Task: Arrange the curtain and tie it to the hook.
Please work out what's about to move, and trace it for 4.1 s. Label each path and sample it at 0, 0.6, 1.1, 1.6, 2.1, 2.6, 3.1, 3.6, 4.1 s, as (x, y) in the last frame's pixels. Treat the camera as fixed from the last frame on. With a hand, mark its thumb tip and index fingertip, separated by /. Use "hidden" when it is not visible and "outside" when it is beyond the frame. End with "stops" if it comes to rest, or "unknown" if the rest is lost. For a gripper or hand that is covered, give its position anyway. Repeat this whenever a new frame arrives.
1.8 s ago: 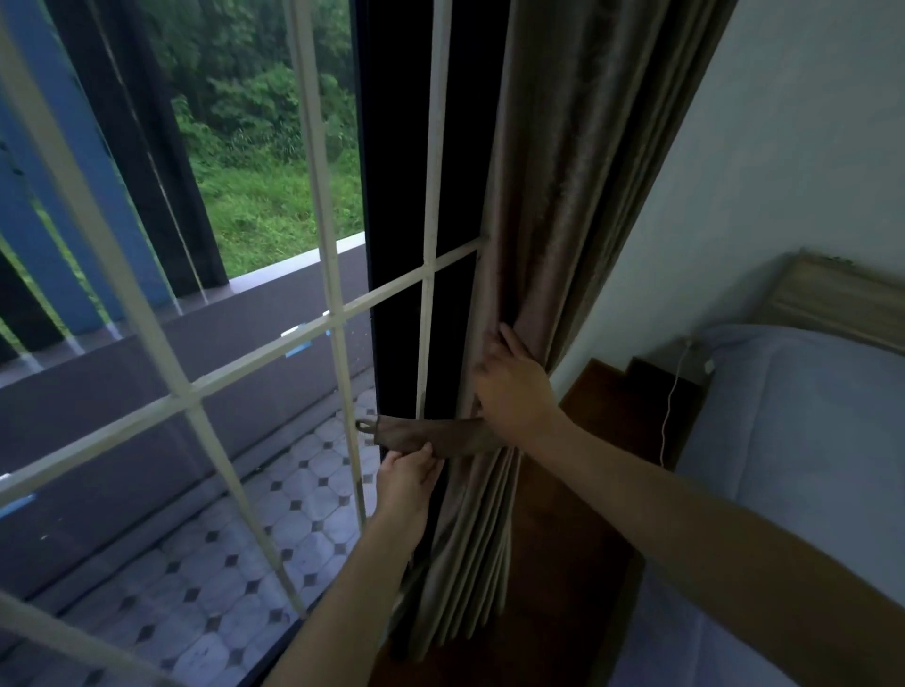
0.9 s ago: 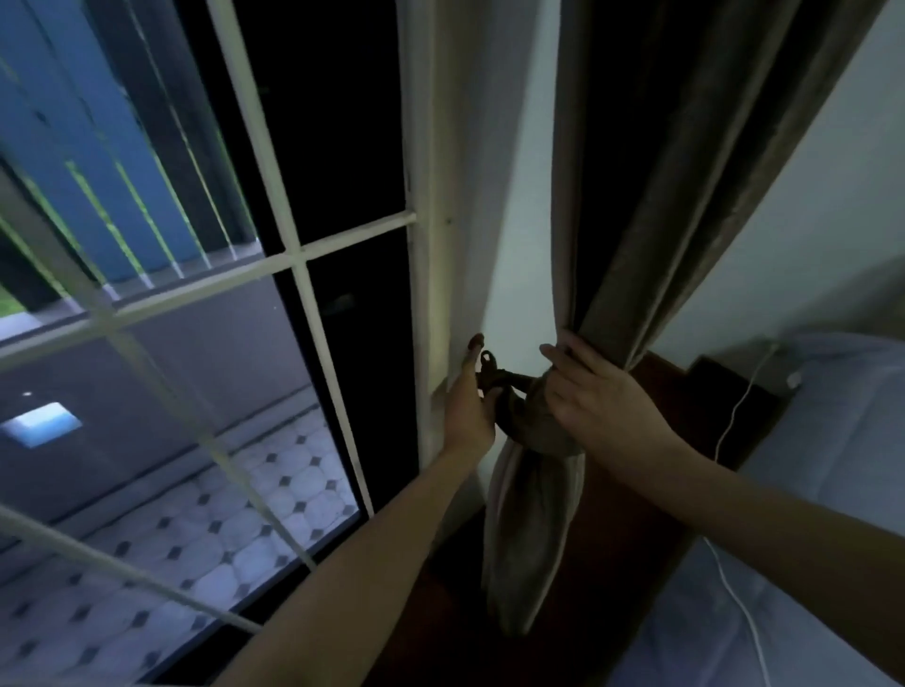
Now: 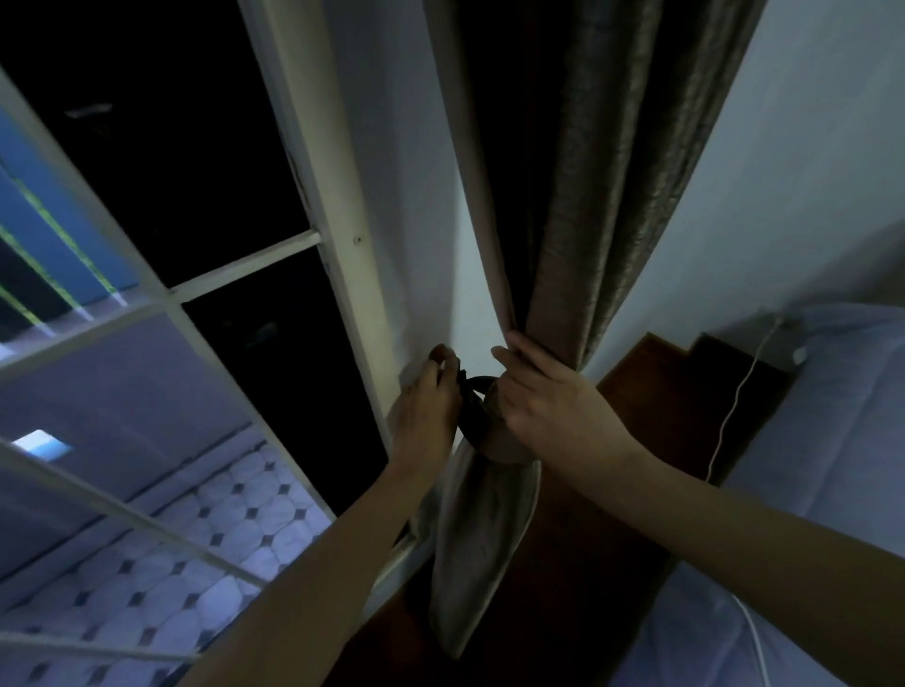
brown pleated curtain: (573, 241) (572, 241) (572, 230) (573, 219) (463, 224) (456, 251) (439, 263) (432, 267) (437, 272)
brown fabric tieback: (488, 432) (488, 432) (492, 435) (482, 425) (464, 435) (443, 452) (443, 452) (442, 462) (436, 452)
left hand: (462, 376)/(451, 357) (450, 394)/(450, 367) (457, 405)/(457, 359) (464, 440)/(480, 421) (441, 418)/(433, 412) (448, 507)/(422, 505) (397, 483)/(384, 473) (418, 451)/(415, 450) (420, 508)/(391, 509)
right hand: (521, 400)/(515, 390) (522, 400)/(513, 391) (520, 411)/(508, 396) (525, 425)/(515, 412) (556, 480)/(522, 451) (472, 487)/(475, 488) (491, 456)/(485, 456) (465, 452)/(453, 460) (459, 519)/(452, 498)

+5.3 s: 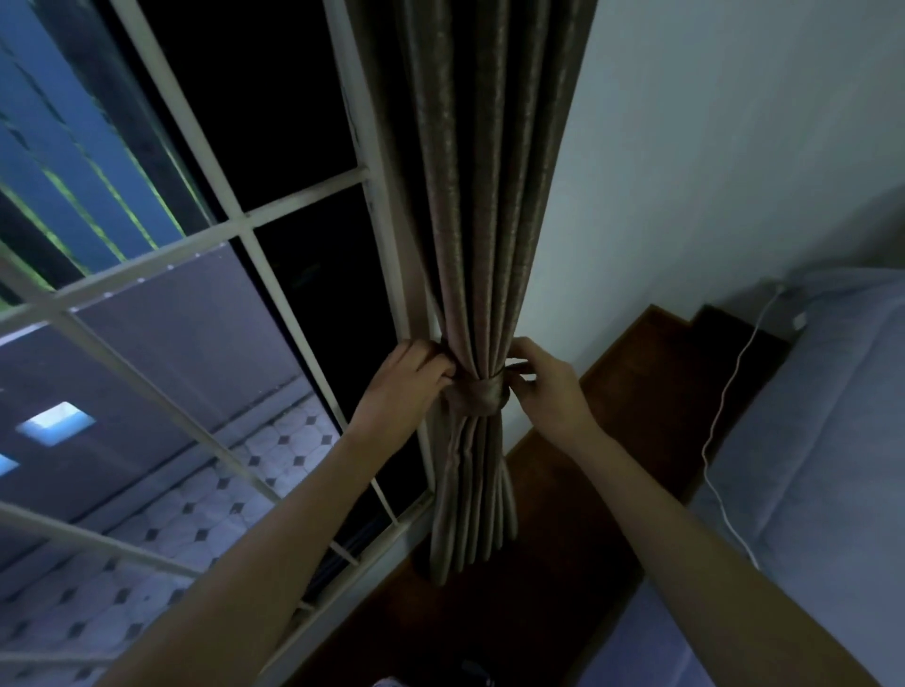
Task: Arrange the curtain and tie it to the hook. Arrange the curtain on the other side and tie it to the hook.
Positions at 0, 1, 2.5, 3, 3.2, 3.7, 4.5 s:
brown pleated curtain: (478, 234) (476, 255) (489, 163) (494, 131) (486, 148) (379, 142) hidden
left hand: (449, 378)/(450, 371) (465, 445)/(448, 452) (492, 293)/(454, 282) (472, 276)/(459, 279) (464, 281)/(447, 286) outside unknown
right hand: (515, 375)/(494, 352) (496, 439)/(495, 422) (550, 255)/(521, 249) (552, 267)/(537, 296) (545, 271)/(530, 300) (188, 366)/(282, 229) unknown

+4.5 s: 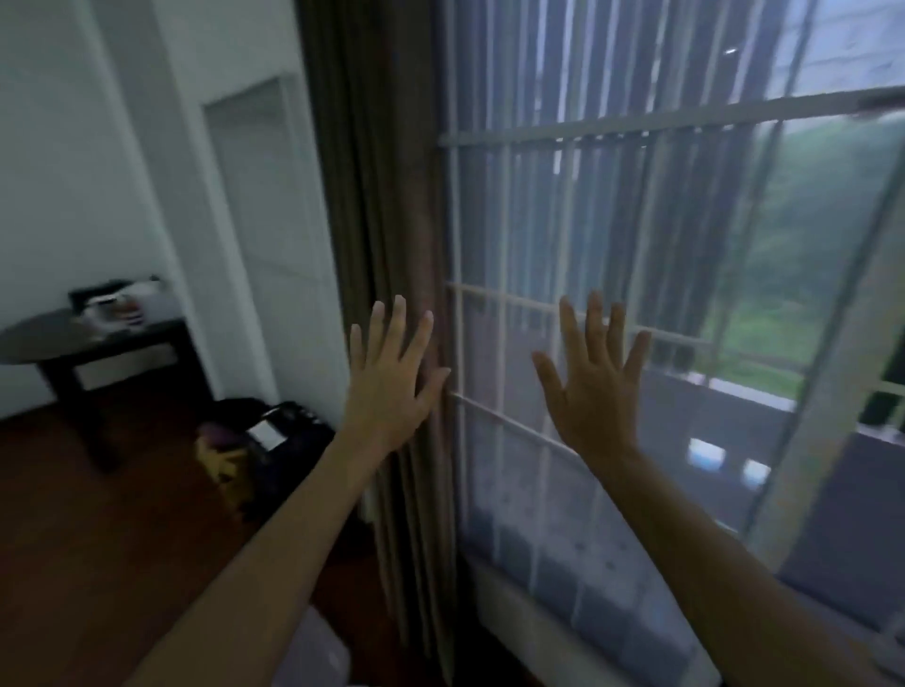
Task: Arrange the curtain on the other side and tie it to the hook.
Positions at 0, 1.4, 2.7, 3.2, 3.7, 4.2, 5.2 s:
brown pleated curtain: (389, 269) (389, 269) (381, 288) (380, 304) (388, 309) (381, 306) (390, 312)
left hand: (443, 369)/(423, 317) (346, 281)/(337, 273) (289, 331)/(290, 334) (290, 336)/(291, 338) (304, 348)/(304, 348) (307, 339)/(305, 343) (307, 354)/(313, 362)
right hand: (540, 353)/(570, 305) (359, 305)/(367, 271) (324, 334)/(327, 319) (321, 359)/(325, 336) (310, 390)/(312, 354) (287, 389)/(304, 377) (338, 378)/(343, 344)

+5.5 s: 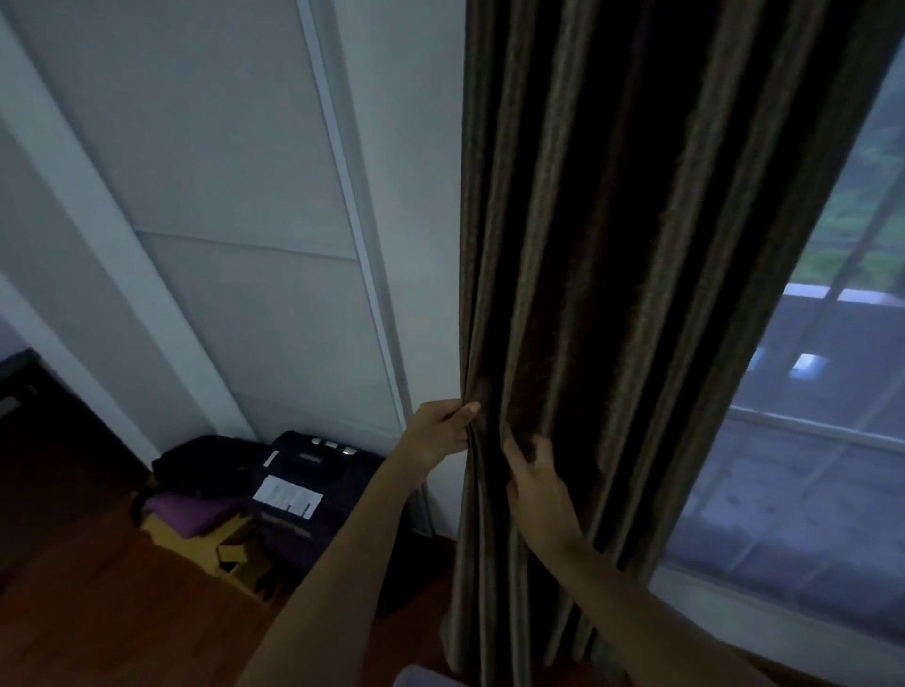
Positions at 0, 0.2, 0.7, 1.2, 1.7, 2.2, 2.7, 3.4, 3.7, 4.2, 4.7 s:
brown pleated curtain: (601, 305) (600, 309) (611, 306) (610, 294) (609, 302) (614, 314) (621, 315) (626, 330) (629, 330) (635, 327) (655, 325)
left hand: (475, 405)/(483, 422) (478, 403)/(486, 419) (500, 421)/(509, 421) (501, 410)/(510, 404) (504, 418)/(512, 413) (504, 429)/(516, 422) (517, 431)/(521, 429) (530, 423)/(532, 415) (536, 422)/(540, 416) (557, 434)/(564, 427) (602, 459)/(596, 453)
right hand: (511, 475)/(504, 416) (501, 484)/(501, 422) (505, 493)/(499, 442) (628, 355)/(690, 298) (558, 482)/(552, 417) (517, 497)/(514, 437) (552, 480)/(551, 431) (622, 431)/(638, 375) (594, 435)/(609, 381) (590, 483)/(598, 430) (592, 518)/(583, 480)

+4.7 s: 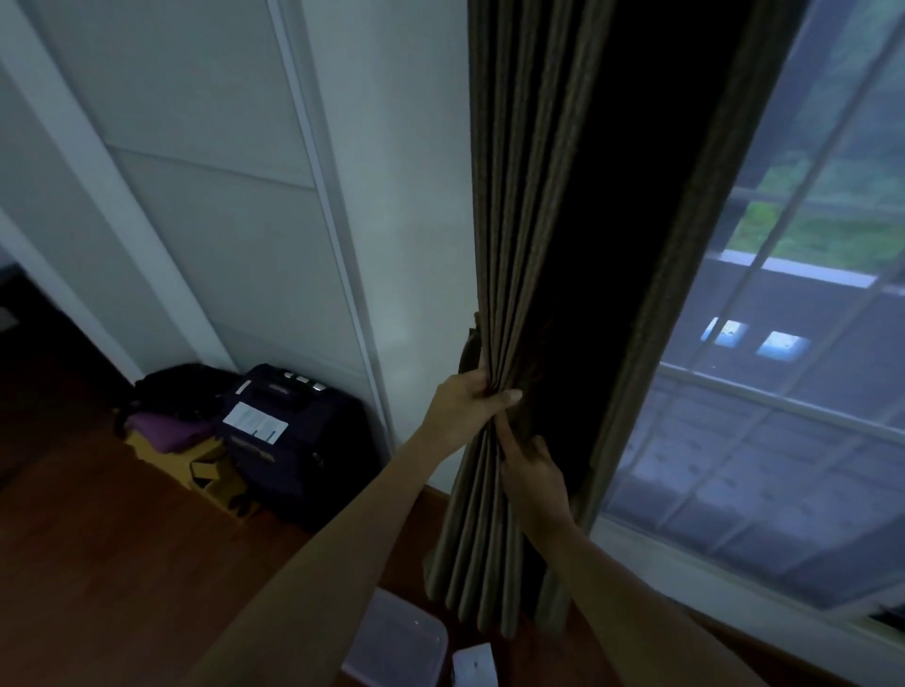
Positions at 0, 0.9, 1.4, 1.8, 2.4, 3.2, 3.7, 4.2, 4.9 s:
brown pleated curtain: (580, 269) (555, 273) (538, 275) (535, 276) (548, 282) (555, 248) (548, 242) (545, 231) (548, 254)
brown fabric tieback: (470, 354) (470, 354) (470, 354) (470, 354) (470, 354) (470, 354) (470, 354) (470, 354) (476, 373)
left hand: (511, 394)/(510, 390) (502, 388)/(508, 382) (493, 391)/(505, 386) (501, 392)/(497, 389) (508, 407)/(494, 417) (518, 409)/(510, 417) (511, 394)/(500, 362) (502, 379)/(503, 366) (490, 343)/(473, 338)
right hand: (497, 448)/(498, 415) (539, 442)/(548, 388) (495, 461)/(499, 409) (500, 470)/(496, 413) (553, 483)/(581, 433) (513, 389)/(537, 359) (512, 392)/(525, 367) (505, 378)/(510, 366) (519, 374)/(545, 360)

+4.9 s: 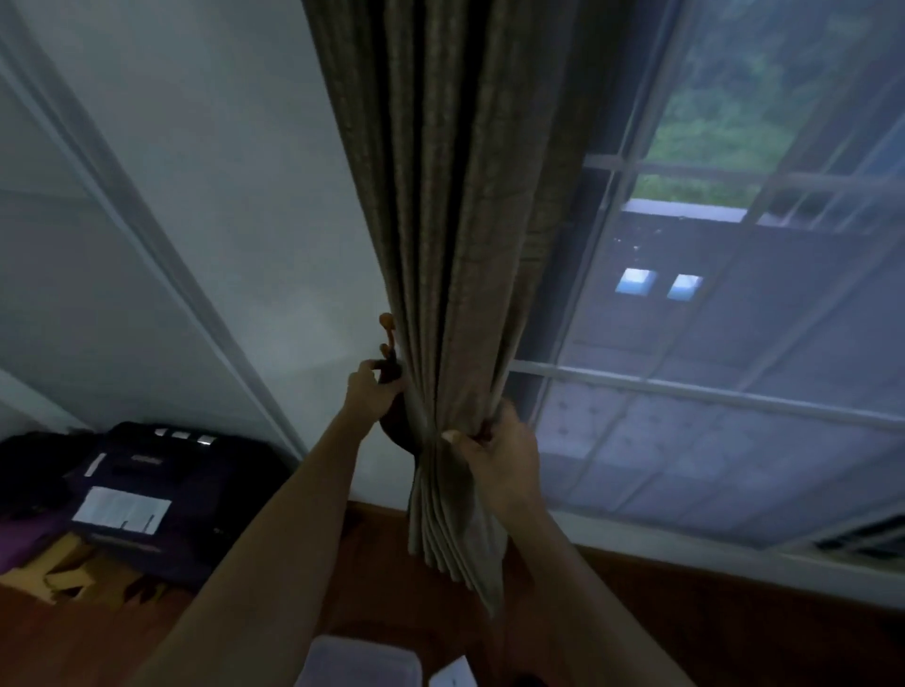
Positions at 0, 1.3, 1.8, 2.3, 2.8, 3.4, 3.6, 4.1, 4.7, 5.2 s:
brown pleated curtain: (460, 262) (443, 248) (449, 253) (448, 259) (430, 249) (404, 238) (416, 235) (408, 244) (394, 246) (394, 239)
brown fabric tieback: (396, 411) (459, 513) (462, 535) (443, 546) (482, 479) (435, 478) (434, 469) (432, 460) (422, 458) (411, 459)
left hand: (406, 376)/(384, 368) (446, 477)/(427, 427) (474, 465)/(461, 418) (478, 453)/(455, 423) (455, 462)/(440, 434) (423, 473)/(421, 446) (402, 456)/(418, 449) (415, 435)/(420, 415) (392, 457)/(383, 461) (390, 450)/(381, 441)
right hand: (449, 430)/(478, 401) (443, 441)/(455, 423) (477, 457)/(489, 410) (435, 512)/(449, 497) (521, 463)/(514, 464) (458, 443)/(445, 434) (424, 474)/(429, 441) (417, 476)/(420, 432) (424, 470)/(435, 442) (419, 467)/(427, 442)

